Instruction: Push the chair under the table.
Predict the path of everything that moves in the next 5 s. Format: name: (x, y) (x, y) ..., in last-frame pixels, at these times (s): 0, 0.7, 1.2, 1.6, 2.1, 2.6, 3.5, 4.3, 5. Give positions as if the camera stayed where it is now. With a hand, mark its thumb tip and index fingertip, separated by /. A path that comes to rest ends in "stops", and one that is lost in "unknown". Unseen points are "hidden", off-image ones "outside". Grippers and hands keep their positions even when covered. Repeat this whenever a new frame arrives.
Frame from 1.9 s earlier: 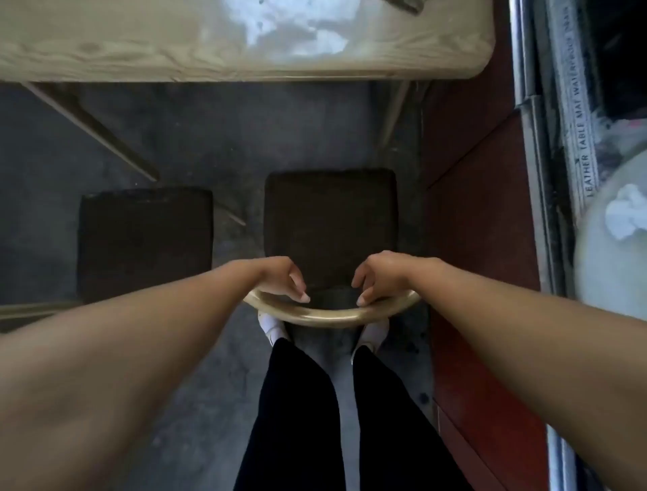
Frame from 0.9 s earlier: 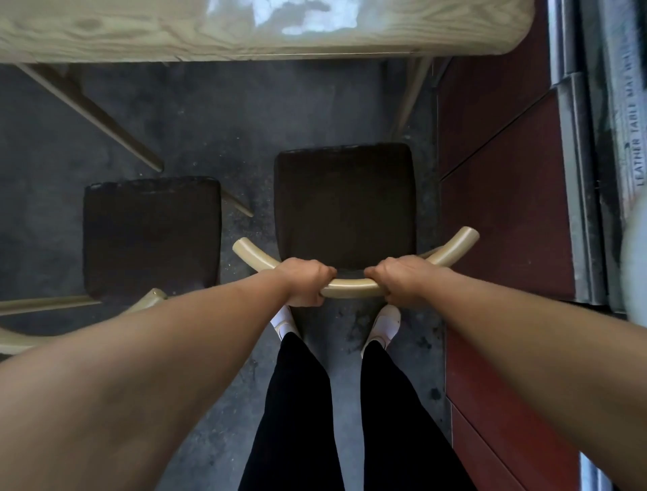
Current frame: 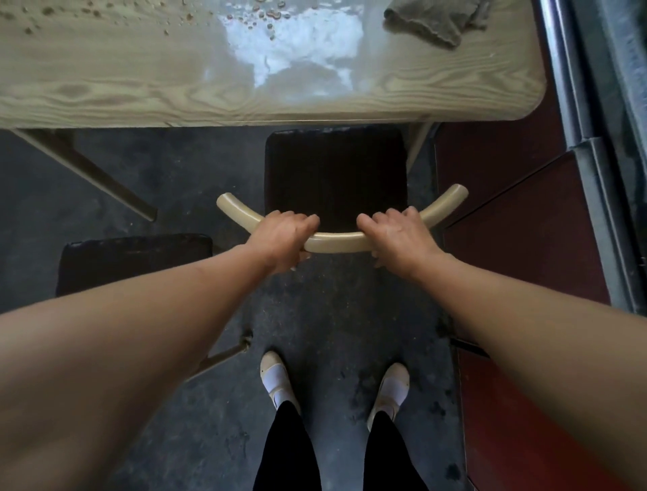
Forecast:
wooden chair with dark seat: (337, 192) (336, 166) (340, 166) (336, 163) (323, 172) stops
wooden chair with dark seat: (131, 263) (131, 263) (131, 263) (131, 263) (131, 263) (131, 263) (10, 400) outside (15, 264)
left hand: (307, 252)/(312, 233) (315, 201)/(316, 168) (301, 166)/(291, 184) (291, 142)/(282, 159) (243, 201)/(252, 210) (123, 290)/(136, 291) outside outside outside
right hand: (377, 246)/(361, 219) (366, 197)/(365, 164) (379, 171)/(390, 183) (365, 155)/(377, 167) (335, 207)/(346, 217) (186, 294)/(189, 299) (13, 472)/(60, 452) (7, 430)/(54, 418) (33, 285)/(81, 284)

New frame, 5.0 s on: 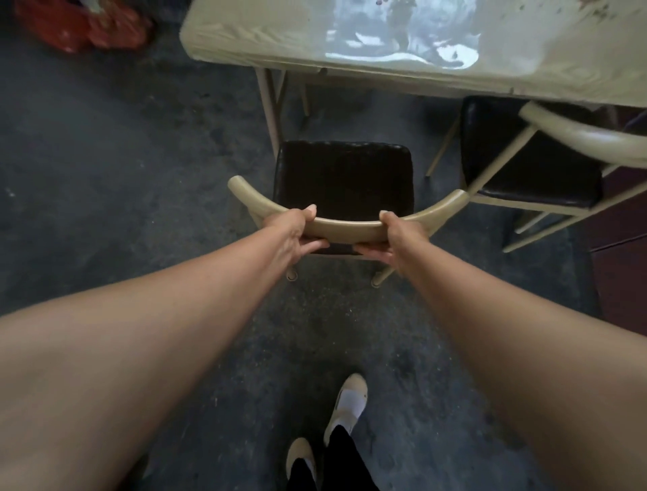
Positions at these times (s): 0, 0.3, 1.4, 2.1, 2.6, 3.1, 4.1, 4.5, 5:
wooden chair with dark seat: (344, 197) (348, 161) (344, 124) (346, 112) (322, 90) (322, 90) hidden hidden hidden
left hand: (320, 211)/(306, 223) (325, 154)/(311, 171) (326, 94)/(315, 117) (319, 85)/(309, 114) (241, 0)/(244, 18) outside outside outside outside
right hand: (374, 216)/(388, 226) (371, 165)/(386, 177) (373, 109)/(371, 124) (368, 99)/(381, 141) (285, 2)/(302, 32) outside outside outside outside

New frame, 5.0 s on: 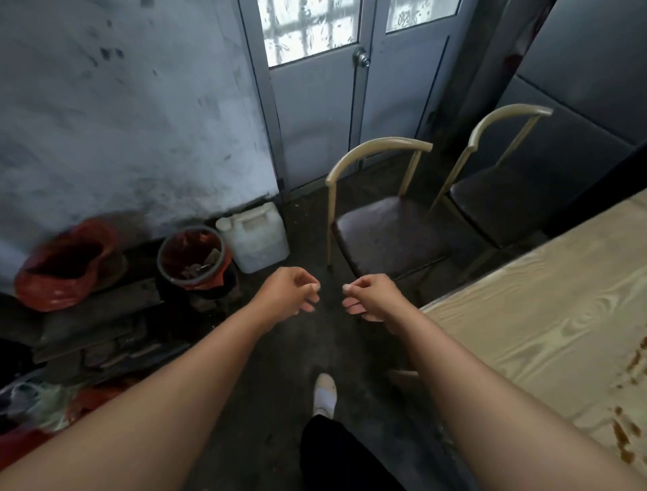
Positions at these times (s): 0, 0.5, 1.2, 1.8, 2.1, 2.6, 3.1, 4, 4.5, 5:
wooden chair with dark seat: (386, 225) (386, 225) (386, 225) (386, 225) (389, 203) (387, 211) (398, 219) (460, 284) stops
left hand: (319, 283)/(320, 286) (300, 184)/(301, 188) (328, 133)/(329, 137) (368, 132)/(367, 125) (377, 141)/(374, 138) (375, 154)/(368, 152) (393, 164)/(390, 157) (459, 230)/(453, 228) (466, 242)/(451, 240) (484, 229)/(471, 229)
right hand: (344, 284)/(343, 293) (325, 188)/(323, 196) (341, 145)/(334, 155) (361, 143)/(359, 149) (356, 144)/(362, 156) (343, 151)/(349, 162) (364, 167)/(374, 172) (426, 233)/(441, 239) (432, 236)/(445, 256) (450, 235)/(439, 235)

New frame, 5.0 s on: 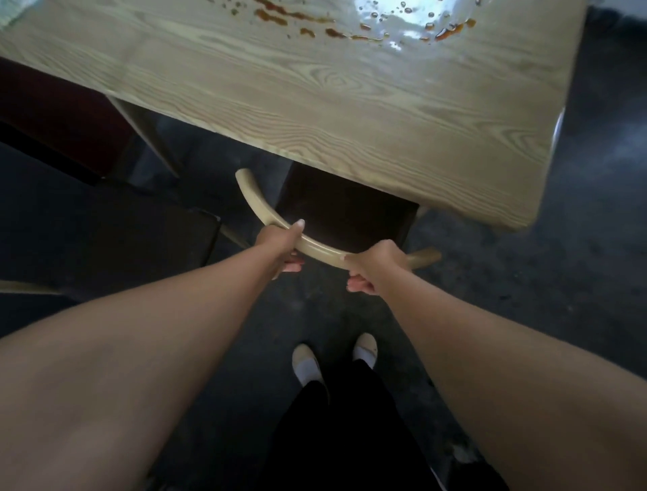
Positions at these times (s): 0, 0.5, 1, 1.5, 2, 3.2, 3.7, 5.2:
wooden chair with dark seat: (339, 221) (338, 220) (348, 206) (351, 209) (323, 202) stops
wooden chair with dark seat: (126, 248) (126, 248) (126, 248) (126, 248) (126, 248) (126, 248) (116, 256) (110, 263)
left hand: (303, 223)/(299, 240) (309, 225)/(305, 231) (327, 193)/(316, 204) (329, 192)/(321, 209) (276, 215)/(278, 222) outside outside outside
right hand: (346, 256)/(355, 270) (339, 237)/(340, 246) (360, 209)/(363, 219) (363, 214)/(359, 245) (329, 231)/(322, 238) outside outside outside

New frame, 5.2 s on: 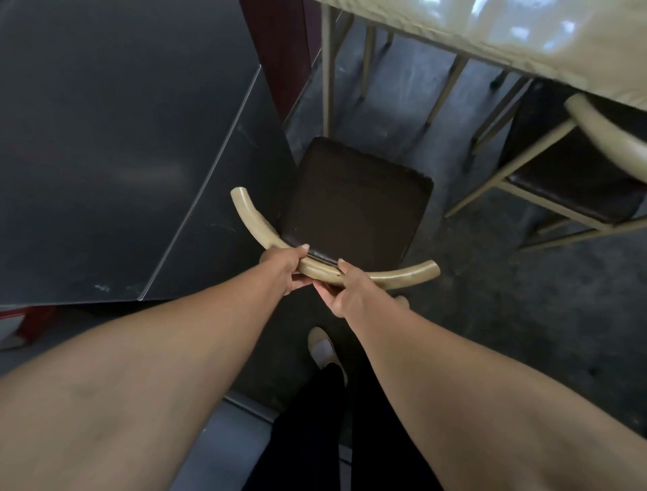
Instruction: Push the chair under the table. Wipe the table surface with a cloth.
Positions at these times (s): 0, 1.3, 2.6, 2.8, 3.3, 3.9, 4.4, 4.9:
wooden chair with dark seat: (349, 218) (415, 108) (426, 85) (428, 80) (426, 73) (426, 73) hidden hidden
left hand: (313, 248)/(304, 257) (401, 92)/(381, 106) (412, 50)/(399, 81) (409, 49)/(399, 81) outside/(401, 7) outside outside outside
right hand: (328, 257)/(330, 271) (428, 94)/(425, 118) (461, 72)/(450, 98) (462, 67)/(452, 92) outside/(462, 13) outside outside outside

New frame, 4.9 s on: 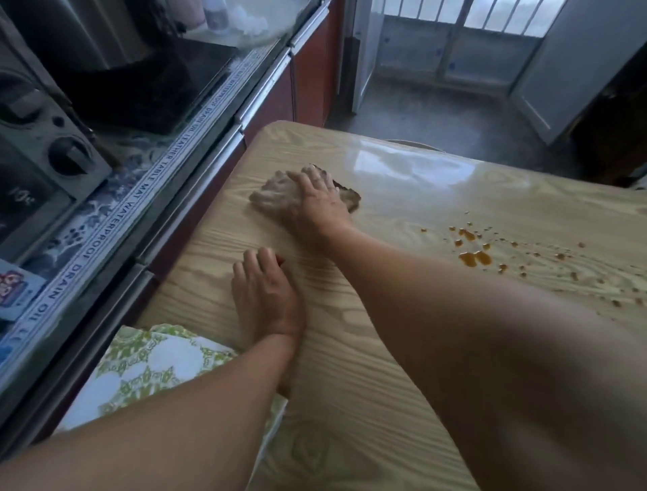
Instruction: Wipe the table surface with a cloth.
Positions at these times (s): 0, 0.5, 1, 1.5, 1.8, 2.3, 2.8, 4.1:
brown cloth: (303, 197) (347, 247) (400, 222) (419, 222) (416, 291) (438, 289) (479, 229) (500, 357)
left hand: (281, 267)/(276, 266) (305, 265)/(293, 270) (338, 279)/(337, 263) (336, 276)/(335, 258) (336, 286)/(337, 264) (382, 279)/(371, 275) (393, 285)/(380, 271) (451, 296)/(438, 288)
right hand: (285, 201)/(291, 174) (327, 265)/(329, 232) (375, 229)/(388, 198) (395, 229)/(406, 197) (392, 313)/(398, 267) (404, 303)/(421, 260) (451, 231)/(474, 203) (461, 385)/(470, 328)

